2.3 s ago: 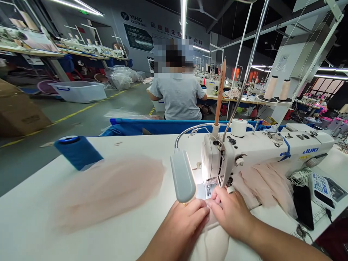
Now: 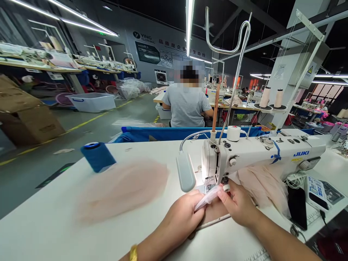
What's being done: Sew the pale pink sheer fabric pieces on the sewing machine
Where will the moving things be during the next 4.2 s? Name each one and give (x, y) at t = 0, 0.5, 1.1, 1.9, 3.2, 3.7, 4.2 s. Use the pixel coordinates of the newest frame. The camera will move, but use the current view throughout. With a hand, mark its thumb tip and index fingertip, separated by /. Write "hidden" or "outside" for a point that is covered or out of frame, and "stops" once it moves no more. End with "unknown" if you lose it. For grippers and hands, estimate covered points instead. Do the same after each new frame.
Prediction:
pale pink sheer fabric piece: (208, 199) (208, 201) (210, 218) (210, 212) (206, 201) (210, 217) (210, 211)
left hand: (200, 207)/(199, 215) (205, 210)/(196, 221) (202, 219)/(206, 229) (195, 212)/(207, 215) (202, 211)/(197, 216) (202, 219)/(204, 231) (204, 218)/(208, 226)
right hand: (219, 192)/(218, 193) (220, 195)/(218, 196) (217, 220)/(224, 224) (213, 218)/(218, 213) (216, 194)/(215, 205) (215, 219)/(221, 224) (222, 214)/(223, 221)

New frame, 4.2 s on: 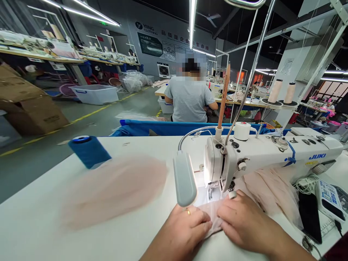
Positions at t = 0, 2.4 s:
left hand: (206, 224)/(211, 233) (198, 204)/(205, 211)
right hand: (226, 220)/(227, 229) (223, 208)/(213, 208)

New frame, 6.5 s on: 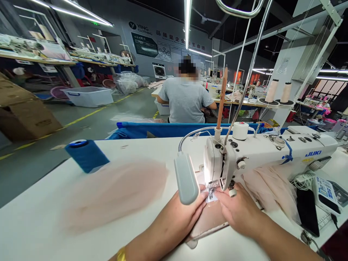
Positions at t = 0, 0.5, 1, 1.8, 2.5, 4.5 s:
pale pink sheer fabric piece: (212, 202) (201, 218) (194, 231) (205, 220) (206, 216) (206, 220)
left hand: (203, 200)/(209, 197) (191, 194)/(191, 209) (185, 220)/(183, 221) unknown
right hand: (225, 203)/(213, 197) (216, 216)/(206, 217) (206, 238)/(197, 242) (214, 217)/(210, 221) (211, 214)/(212, 208) (216, 214)/(216, 218)

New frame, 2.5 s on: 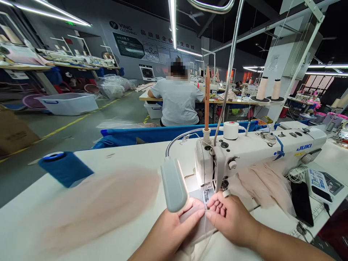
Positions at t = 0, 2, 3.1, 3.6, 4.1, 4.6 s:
pale pink sheer fabric piece: (202, 220) (202, 224) (207, 226) (207, 223) (206, 222) (207, 207)
left hand: (203, 208)/(201, 219) (207, 217)/(198, 223) (200, 212)/(206, 218) (202, 207)/(207, 215) (207, 257)/(205, 226) unknown
right hand: (207, 217)/(208, 212) (212, 217)/(213, 221) (217, 209)/(214, 217) (218, 206)/(211, 209) (220, 220)/(209, 223) (214, 200)/(209, 207)

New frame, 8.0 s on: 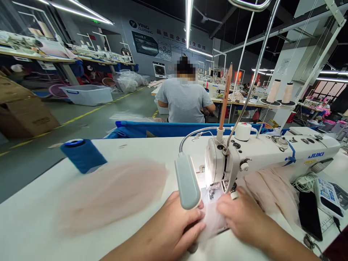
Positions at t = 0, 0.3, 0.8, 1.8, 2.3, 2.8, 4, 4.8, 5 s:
right hand: (230, 215)/(219, 218) (227, 216)/(216, 220) (227, 208)/(221, 206) (225, 215)/(218, 216) (211, 230)/(214, 224) (211, 224)/(212, 210) (212, 233)/(218, 230) (212, 227)/(221, 223) (214, 220)/(221, 218)

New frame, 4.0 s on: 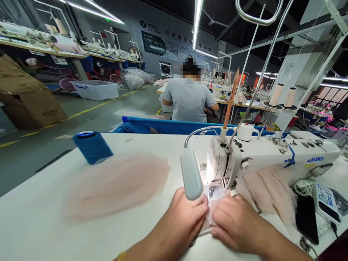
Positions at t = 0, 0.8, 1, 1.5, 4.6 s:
right hand: (210, 230)/(216, 227) (210, 224)/(219, 221) (213, 217)/(219, 216) (215, 216)/(221, 221) unknown

